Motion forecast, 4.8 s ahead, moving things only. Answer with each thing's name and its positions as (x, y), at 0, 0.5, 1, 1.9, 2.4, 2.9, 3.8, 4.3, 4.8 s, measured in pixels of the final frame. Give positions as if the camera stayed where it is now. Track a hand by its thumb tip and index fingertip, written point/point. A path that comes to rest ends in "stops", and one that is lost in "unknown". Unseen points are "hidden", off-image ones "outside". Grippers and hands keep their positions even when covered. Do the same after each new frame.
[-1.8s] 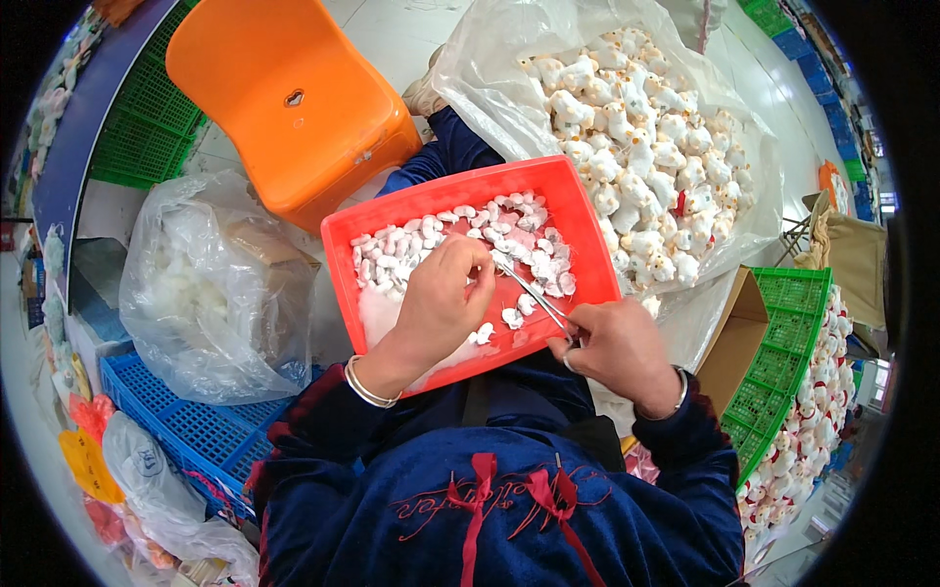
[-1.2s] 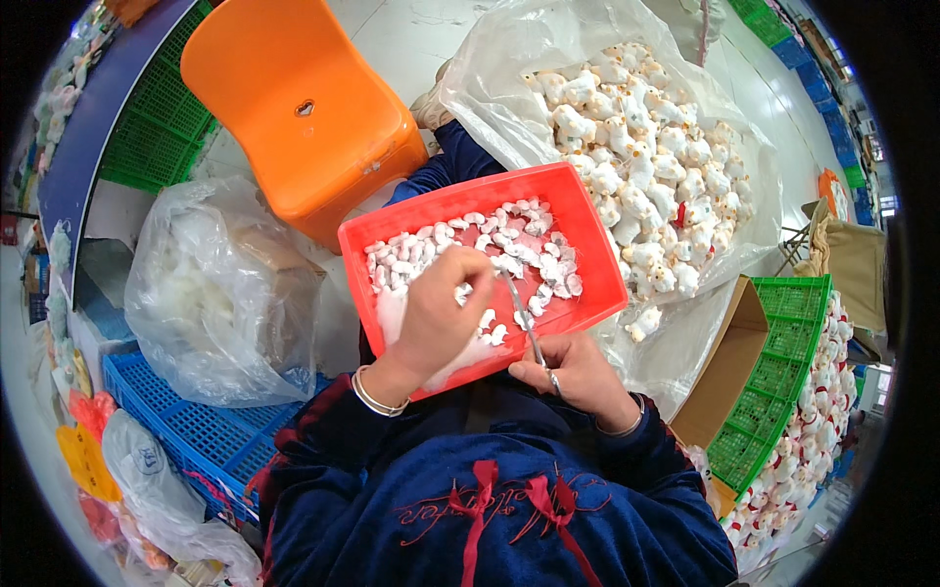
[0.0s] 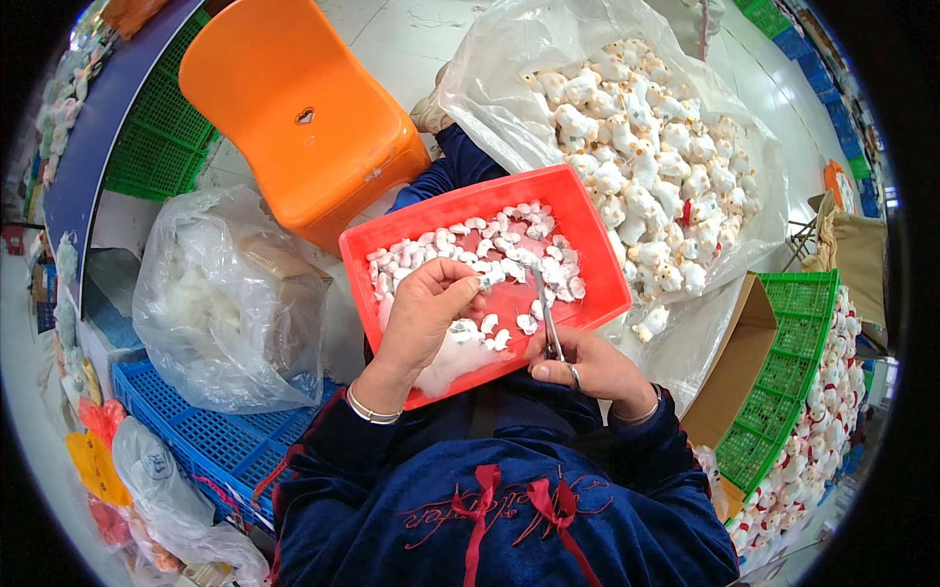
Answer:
metal forceps: (548, 320) (559, 254) (534, 267) (516, 328) (507, 335) (516, 316) (514, 321) (511, 332) (506, 322)
small white fabric toy piece: (482, 283) (506, 301) (504, 307) (480, 283) (467, 279) (473, 281) (475, 280) (474, 285) (466, 264)
left hand: (471, 280)/(477, 272) (495, 301)/(498, 289) (501, 316)/(505, 312) (484, 295)/(485, 287) (464, 285)/(470, 281) (464, 288)/(475, 288) (469, 293)/(471, 286) (468, 300)/(472, 284) (461, 278)/(475, 275)
right hand: (528, 372)/(528, 361) (516, 299)/(514, 289) (513, 303)/(514, 294) (510, 376)/(533, 362) (500, 389)/(510, 370) (523, 361)/(546, 340) (521, 372)/(530, 339) (516, 385)/(523, 362) (511, 380)/(521, 356)

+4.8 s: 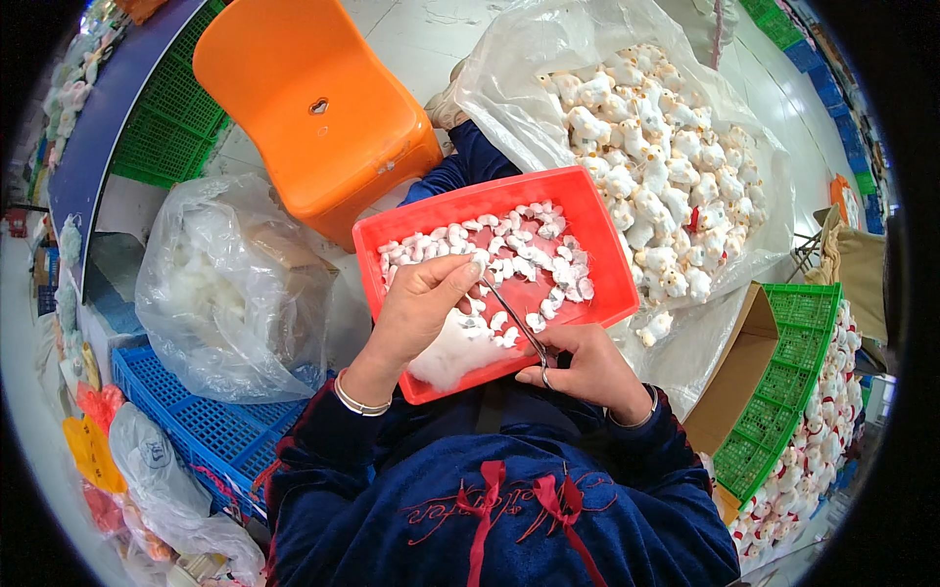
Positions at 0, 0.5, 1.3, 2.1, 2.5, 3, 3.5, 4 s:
metal forceps: (517, 320) (519, 320) (532, 311) (534, 316) (547, 320) (566, 325) (549, 310) (528, 320)
small white fabric toy piece: (480, 260) (486, 260) (492, 269) (429, 294) (438, 277) (451, 252) (433, 222) (446, 235)
tuft of white stuffing fibre: hidden hidden hidden hidden hidden (504, 302) (458, 300) (467, 284)
left hand: (475, 273)/(489, 271) (486, 276)/(497, 265) (489, 277)/(491, 278) (424, 302)/(427, 297) (446, 314)/(434, 307) (440, 248)/(455, 238) (424, 223)/(433, 225) (437, 237)/(447, 228)
right hand: (520, 378)/(530, 354) (515, 379)/(525, 363) (547, 366)/(558, 339) (571, 332)/(557, 298) (526, 348)/(518, 329) (567, 361)/(557, 324) (561, 368)/(563, 304) (548, 359)/(549, 333)

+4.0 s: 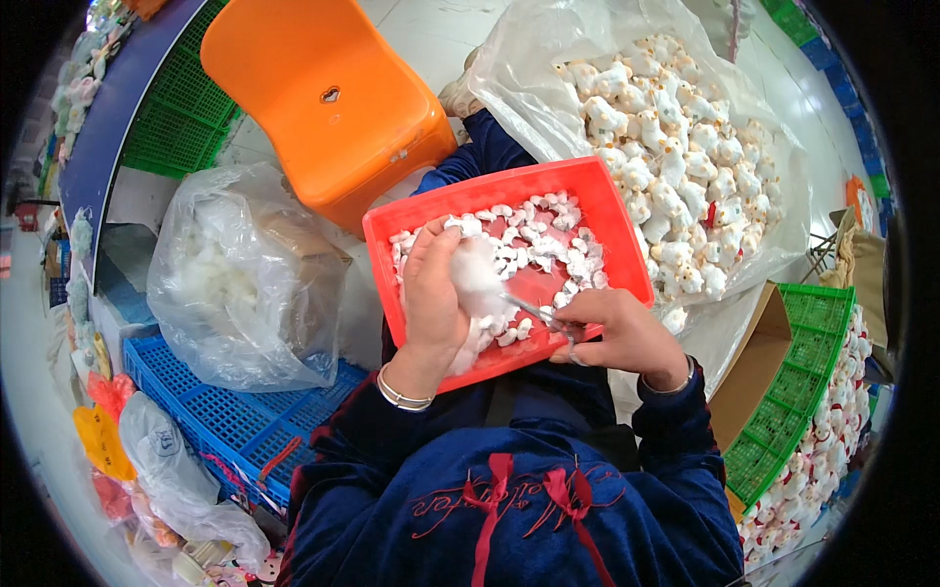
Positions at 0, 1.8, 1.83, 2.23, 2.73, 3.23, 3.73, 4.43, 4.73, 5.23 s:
metal forceps: (540, 314) (567, 301) (570, 300) (556, 299) (560, 298) (562, 301) (565, 294) (553, 287) stops
small white fabric toy piece: (458, 226) (483, 274) (488, 277) (494, 268) (499, 264) (500, 274) (508, 253) (499, 262) (504, 259) (497, 273)
tuft of white stuffing fibre: (479, 276) (505, 272) (509, 276) (517, 278) (521, 273) (520, 281) (528, 265) (518, 263) (523, 268) (515, 286)
left hand: (449, 227)/(460, 219) (492, 284)/(493, 277) (494, 289)/(496, 280) (491, 277)/(500, 273) (502, 271)/(503, 270) (503, 278)/(501, 271) (508, 264)/(509, 266) (498, 270)/(496, 267) (506, 269)/(506, 270) (497, 280)/(502, 270)
right hand: (560, 355)/(561, 328) (586, 365)/(593, 311) (584, 364)/(591, 307) (579, 345)/(584, 304) (575, 335)/(577, 304) (593, 345)/(604, 289) (587, 331)/(587, 300) (590, 330)/(590, 280) (583, 332)/(580, 297) (593, 337)/(591, 285)

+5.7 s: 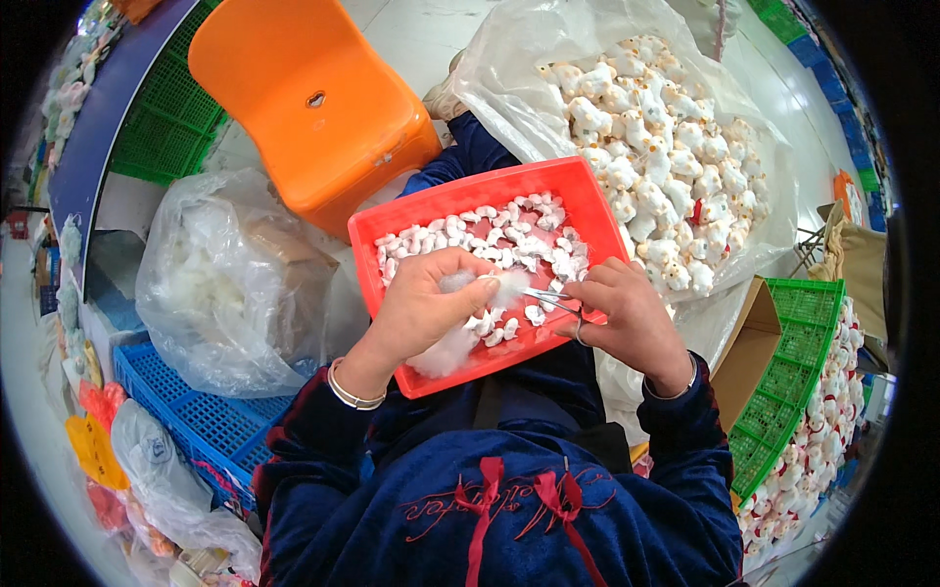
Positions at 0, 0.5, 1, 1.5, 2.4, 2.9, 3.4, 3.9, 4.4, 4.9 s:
metal forceps: (551, 298) (539, 284) (572, 289) (533, 295) (535, 288) (546, 294) (525, 296) (526, 305) stops
small white fabric toy piece: (491, 277) (480, 258) (472, 272) (478, 279) (467, 261) (466, 277) (478, 282) (484, 293) (460, 281) (482, 289)
tuft of white stuffing fibre: (507, 286) (495, 261) (485, 281) (490, 294) (482, 266) (478, 279) (454, 292) (441, 295) (469, 290) (444, 293)
left hand: (492, 284)/(496, 280) (479, 264)/(481, 264) (474, 279)/(474, 272) (475, 290)/(479, 278) (467, 269)/(470, 271) (464, 282)/(466, 272) (481, 293)/(484, 283) (478, 297)/(478, 290) (457, 281)/(464, 275) (478, 292)/(479, 289)
right hand: (574, 333)/(567, 298) (584, 322)/(577, 280) (588, 339)/(587, 294) (576, 336)/(568, 287) (575, 324)/(563, 280) (573, 337)/(571, 275) (564, 331)/(558, 298) (565, 337)/(556, 305) (546, 357)/(546, 289) (564, 346)/(551, 308)

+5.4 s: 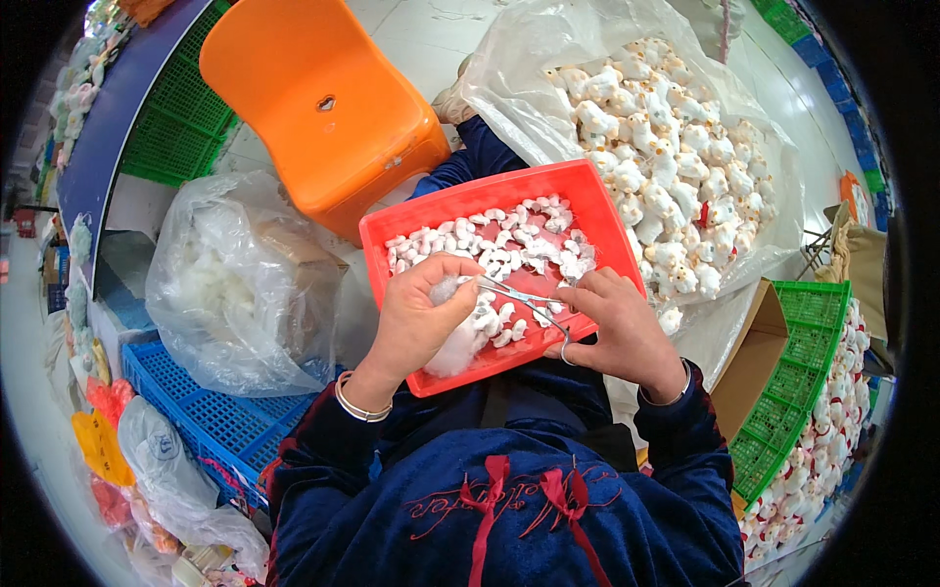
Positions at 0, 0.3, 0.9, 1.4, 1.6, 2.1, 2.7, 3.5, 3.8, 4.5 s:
metal forceps: (526, 299) (529, 307) (505, 324) (518, 295) (523, 289) (517, 294) (533, 296) stops
small white fabric toy piece: (474, 280) (485, 278) (490, 258) (480, 265) (474, 262) (477, 256) (493, 279) (487, 281) stops
tuft of white stuffing fibre: (446, 289) (450, 293) (465, 296) (455, 284) (451, 281) (458, 283) (452, 287) (445, 280) (444, 280) (451, 286)
left hand: (476, 289)/(480, 280) (477, 291)/(485, 277) (487, 276)/(488, 256) (479, 277)/(479, 263) (472, 274)/(465, 264) (484, 276)/(481, 269) (483, 285)/(493, 273) stops
right hand: (559, 352)/(558, 300) (560, 353)/(561, 321) (488, 375)/(489, 373) (537, 345)/(547, 304) (546, 339)/(557, 289) (528, 346)/(536, 312) (568, 332)/(566, 299) (571, 337)/(567, 279) (572, 331)/(566, 285) (568, 336)/(569, 304)

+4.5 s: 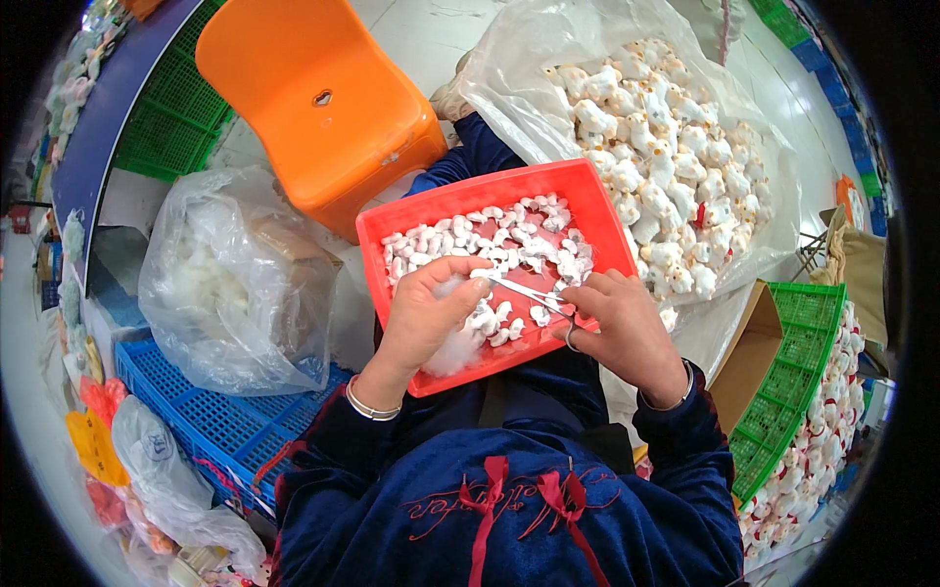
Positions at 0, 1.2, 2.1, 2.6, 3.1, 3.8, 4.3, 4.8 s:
metal forceps: (532, 295) (528, 309) (582, 269) (575, 311) (567, 314) (542, 298) (538, 306) (544, 322)
small white fabric toy piece: (485, 276) (485, 288) (482, 266) (495, 271) (506, 278) (494, 273) (501, 278) (504, 298)
right hand: (566, 336)/(568, 304) (572, 354)/(573, 316) (607, 289)/(608, 275) (602, 348)/(584, 316) (588, 357)/(576, 328) (574, 336)/(576, 313) (553, 356)/(555, 319) (561, 380)/(552, 326)

